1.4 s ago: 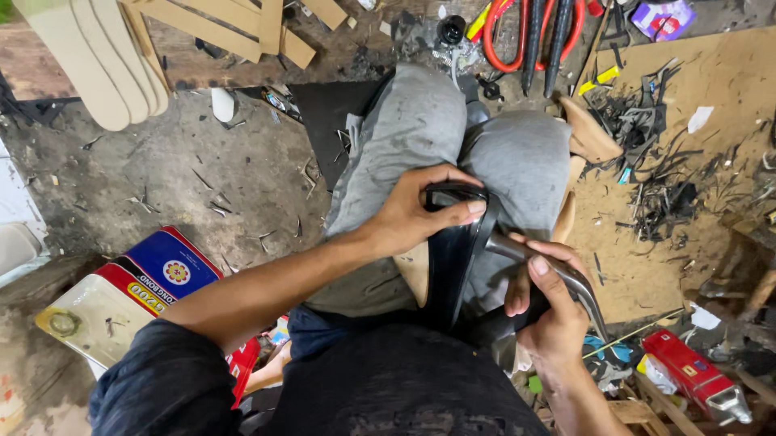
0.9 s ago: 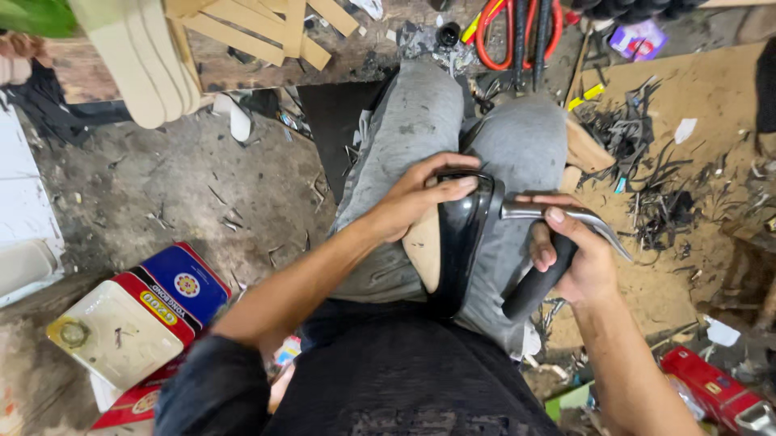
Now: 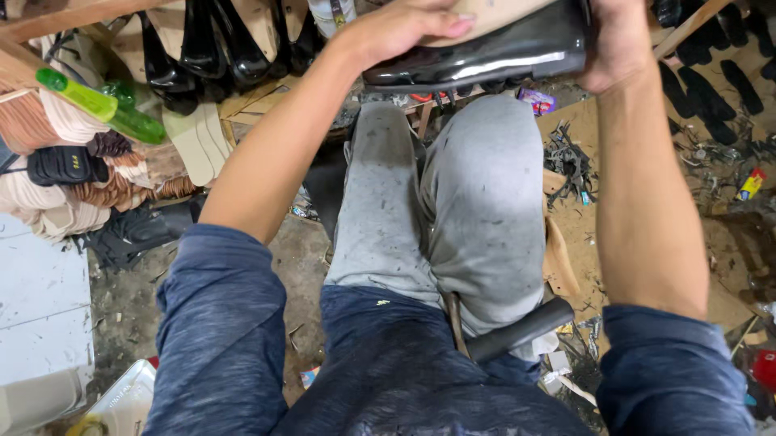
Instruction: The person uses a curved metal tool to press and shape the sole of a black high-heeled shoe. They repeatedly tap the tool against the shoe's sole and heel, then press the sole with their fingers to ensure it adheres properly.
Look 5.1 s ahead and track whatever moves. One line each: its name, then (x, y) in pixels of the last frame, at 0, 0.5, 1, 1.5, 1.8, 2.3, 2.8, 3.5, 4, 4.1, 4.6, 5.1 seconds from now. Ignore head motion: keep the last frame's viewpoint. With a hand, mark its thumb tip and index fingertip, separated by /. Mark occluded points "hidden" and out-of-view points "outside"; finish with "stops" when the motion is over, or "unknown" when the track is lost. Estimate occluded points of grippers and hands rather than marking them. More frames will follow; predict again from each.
black glossy shoe on wooden last: (485, 46) (476, 71) (439, 69) (426, 233) (420, 244) (425, 252) (426, 254) (421, 150) (428, 173) (425, 171) (426, 180) (413, 185)
curved metal hammer with black handle: (491, 339) (491, 339) (491, 339) (493, 309) (519, 246) (487, 200) (494, 186) (491, 159) (512, 180) (500, 178) (515, 173) (488, 210)
left hand: (471, 25)/(478, 16) (456, 89)/(458, 55) (417, 118)/(392, 60) (410, 236)/(404, 198) (421, 193)/(423, 182) (429, 209)/(438, 205) (435, 216)/(441, 214) (423, 127)/(426, 130) (438, 159)/(429, 160) (436, 159)/(425, 160) (438, 177)/(426, 176) (403, 186)/(383, 152)
right hand: outside (539, 24)/(528, 29) outside (510, 329)/(485, 305) (500, 261)/(515, 246) (489, 211)/(478, 206) (482, 212)/(474, 206) (511, 178)/(494, 163) (508, 205)/(502, 193) (504, 199)/(496, 187) (507, 204)/(495, 192) (508, 215)/(488, 203)

